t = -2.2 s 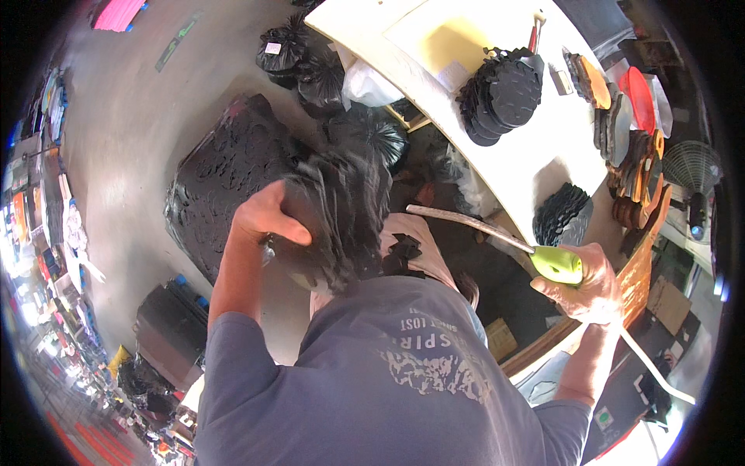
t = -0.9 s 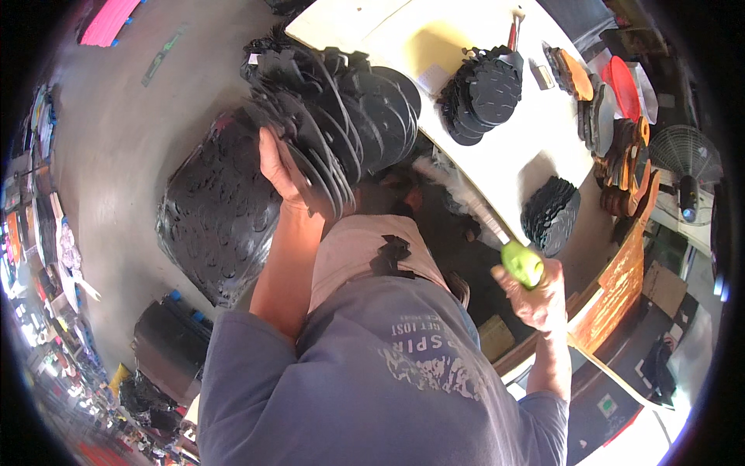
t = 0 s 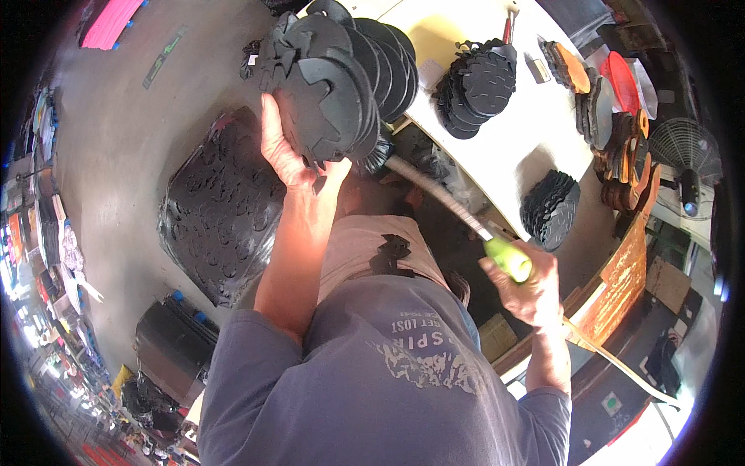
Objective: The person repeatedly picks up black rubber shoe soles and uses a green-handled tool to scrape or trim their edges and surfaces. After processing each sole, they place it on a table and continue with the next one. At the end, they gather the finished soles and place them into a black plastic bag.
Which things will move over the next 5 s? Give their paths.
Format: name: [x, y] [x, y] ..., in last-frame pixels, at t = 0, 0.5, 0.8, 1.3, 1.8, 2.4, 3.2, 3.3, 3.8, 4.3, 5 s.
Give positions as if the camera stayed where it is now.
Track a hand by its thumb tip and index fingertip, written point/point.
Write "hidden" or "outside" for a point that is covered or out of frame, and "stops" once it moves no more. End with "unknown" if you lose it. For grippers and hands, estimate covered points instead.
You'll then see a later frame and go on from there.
stack of black rubber soles: [335, 84] [326, 132] [342, 185] [357, 202] [370, 187] [425, 203] [449, 201] [452, 200] [510, 188] [505, 149] [515, 170]
green-handled air gun: [504, 254] [549, 261] [551, 236] [539, 212] [493, 276] [553, 280] stops
left hand: [256, 101]/[289, 71] [253, 135]/[289, 97] [303, 200]/[304, 173] [322, 229]/[341, 193] [328, 200]/[350, 167] [391, 210]/[418, 189] [440, 205]/[450, 192] [446, 202]/[454, 195] [511, 181]/[511, 173] [488, 153]/[479, 146] [519, 183]/[503, 163]
right hand: [488, 259]/[497, 250] [521, 282]/[538, 263] [538, 272]/[541, 249] [536, 252]/[528, 215] [497, 286]/[509, 265] [518, 207]/[521, 210] [467, 197]/[505, 166] [456, 211]/[498, 175] [504, 219]/[530, 200] [497, 172]/[532, 159] [537, 177]/[542, 160]

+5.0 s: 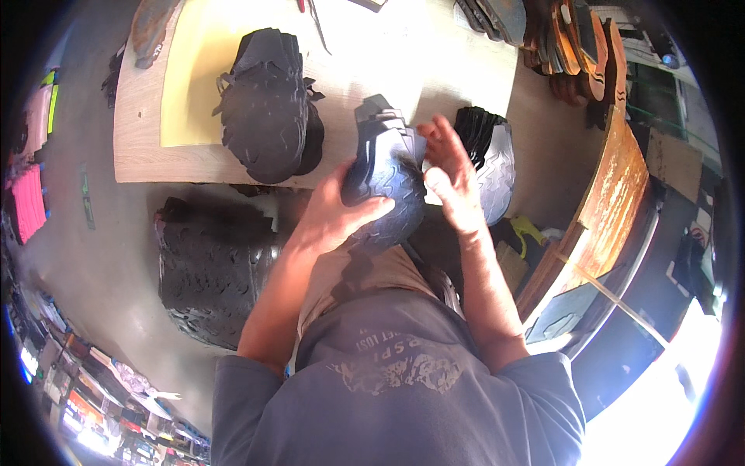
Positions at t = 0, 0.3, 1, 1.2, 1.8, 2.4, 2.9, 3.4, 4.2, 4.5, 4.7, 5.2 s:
stack of black rubber soles: [387, 172] [396, 142] [376, 118] [380, 121] [388, 131] [377, 117] [404, 155] [355, 122] [352, 112] [353, 113] [352, 121] [354, 115]
left hand: [391, 201]/[373, 165] [398, 185]/[369, 143] [384, 153]/[348, 105] [386, 159]/[353, 109] [386, 150]/[361, 112] [359, 133]/[341, 116] [368, 168]/[344, 134] [348, 151]/[334, 138] [351, 169]/[349, 166] [336, 175]/[350, 170] [337, 173]/[349, 166] [402, 210]/[407, 201]
right hand: [413, 176]/[429, 118] [394, 120]/[392, 100] [393, 88]/[381, 99] [405, 67]/[376, 78] [391, 140]/[394, 123] [378, 121]/[382, 103] [416, 161]/[380, 132] [371, 108]/[333, 82] [344, 88]/[367, 48] [321, 76]/[338, 55] [326, 92]/[338, 60] [476, 102]/[493, 84]

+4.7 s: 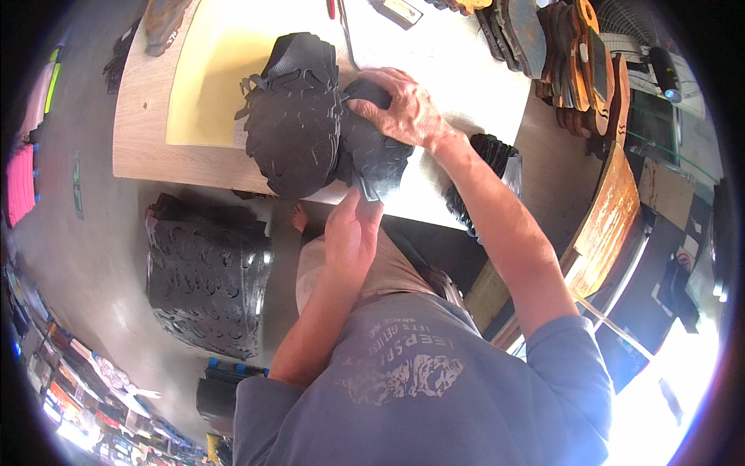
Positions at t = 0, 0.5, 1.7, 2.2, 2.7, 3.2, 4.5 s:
green-handled air gun: [521, 250] [521, 250] [521, 250] [521, 250] [521, 250] hidden [425, 377]
stack of black rubber soles: [491, 172] [491, 172] [491, 187] [498, 197] [501, 221] [442, 254] [199, 340]
left hand: [351, 188]/[363, 183] [414, 230]/[416, 221] [471, 190]/[454, 163] [467, 198]/[457, 165] [460, 261]/[451, 192] [395, 278]/[403, 228] [170, 335]/[169, 307]
right hand: [350, 106]/[363, 74] [496, 134]/[510, 116] [482, 197]/[504, 177] [484, 206]/[506, 176] [485, 253]/[495, 216] [516, 243]/[524, 225] [408, 373]/[411, 353]

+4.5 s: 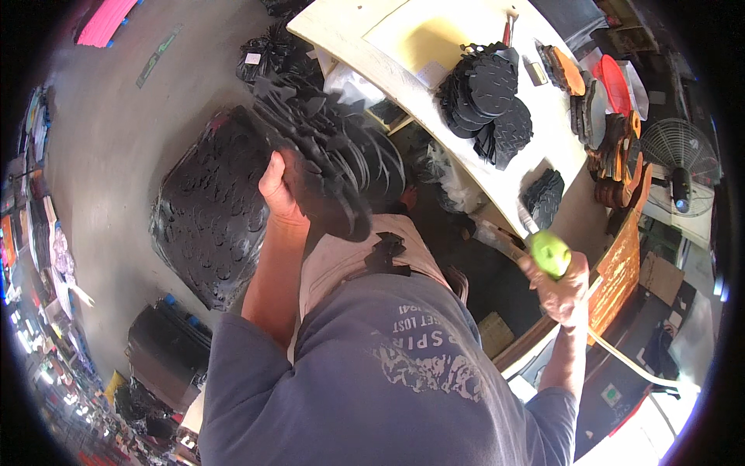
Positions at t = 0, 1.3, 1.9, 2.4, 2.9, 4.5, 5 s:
green-handled air gun: [547, 250] [559, 244] [512, 262] [517, 263] [511, 273] [497, 270] [532, 246]
stack of black rubber soles: [326, 157] [356, 224] [378, 261] [327, 141] [328, 84] [275, 120] [299, 134]
left hand: [264, 151]/[292, 126] [323, 242]/[338, 191] [348, 289]/[386, 243] [273, 160]/[290, 125] [271, 71]/[320, 32] [233, 93]/[285, 46] [220, 146]/[271, 91]
right hand: [513, 272]/[519, 254] [530, 273]/[535, 247] [516, 280]/[520, 258] [497, 277]/[502, 255] [503, 277]/[516, 267] [492, 277]/[506, 261] [511, 248]/[523, 236]

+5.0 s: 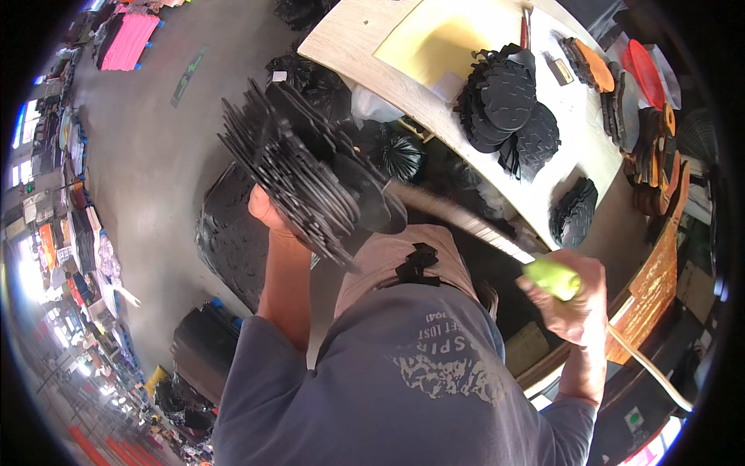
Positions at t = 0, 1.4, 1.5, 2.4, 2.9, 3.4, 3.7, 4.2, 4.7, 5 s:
green-handled air gun: [547, 275] [590, 287] [590, 287] [590, 287] [590, 287] [575, 297] [554, 286] [566, 290] [546, 285] [555, 275]
stack of black rubber soles: [309, 172] [472, 204] [474, 203] [477, 247] [475, 254] [462, 236] [426, 192] [397, 171] [382, 164] [380, 160]
left hand: [238, 189]/[280, 131] [388, 177]/[420, 151] [428, 190]/[425, 147] [448, 230]/[472, 192] [468, 252]/[461, 209] [443, 237]/[450, 211] [394, 196]/[406, 171] [377, 182]/[381, 155] [369, 177]/[369, 150] [372, 175]/[364, 146]
right hand: [515, 284]/[530, 271] [502, 241]/[480, 195] [506, 243]/[483, 197] [541, 186]/[509, 175] [581, 217]/[555, 197] [571, 285]/[583, 286] [554, 300]/[556, 294] [543, 308]/[563, 275] [534, 296]/[544, 268] [534, 287]/[549, 260]

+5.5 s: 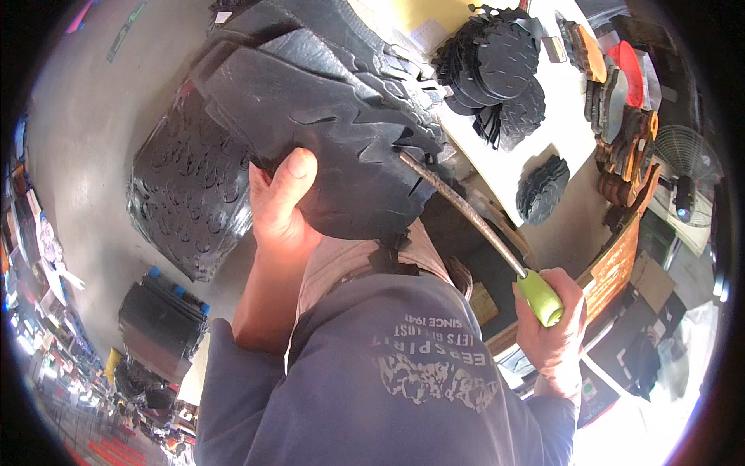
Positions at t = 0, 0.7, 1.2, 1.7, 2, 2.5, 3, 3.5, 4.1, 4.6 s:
green-handled air gun: [537, 294] [536, 282] [525, 276] [523, 272] [521, 272] [540, 268] [550, 291] [555, 287] [566, 267] [584, 280]
stack of black rubber soles: [326, 116] [338, 99] [336, 97] [333, 97] [336, 99] [333, 105] [328, 107] [338, 105] [353, 108] [359, 127]
left hand: [269, 169]/[299, 108] [279, 146]/[307, 94] [288, 150]/[306, 92] [285, 153]/[297, 97] [298, 157]/[302, 99] [286, 148]/[300, 99] [262, 164]/[307, 104] [312, 151]/[316, 106] [272, 156]/[311, 105] [258, 129]/[308, 79]
right hand: [514, 294]/[542, 270] [514, 285]/[542, 255] [509, 277]/[535, 250] [506, 277]/[531, 249] [507, 276]/[530, 247] [514, 272]/[547, 245] [519, 284]/[549, 258] [518, 282]/[550, 252] [542, 267]/[569, 241] [552, 294]/[577, 265]

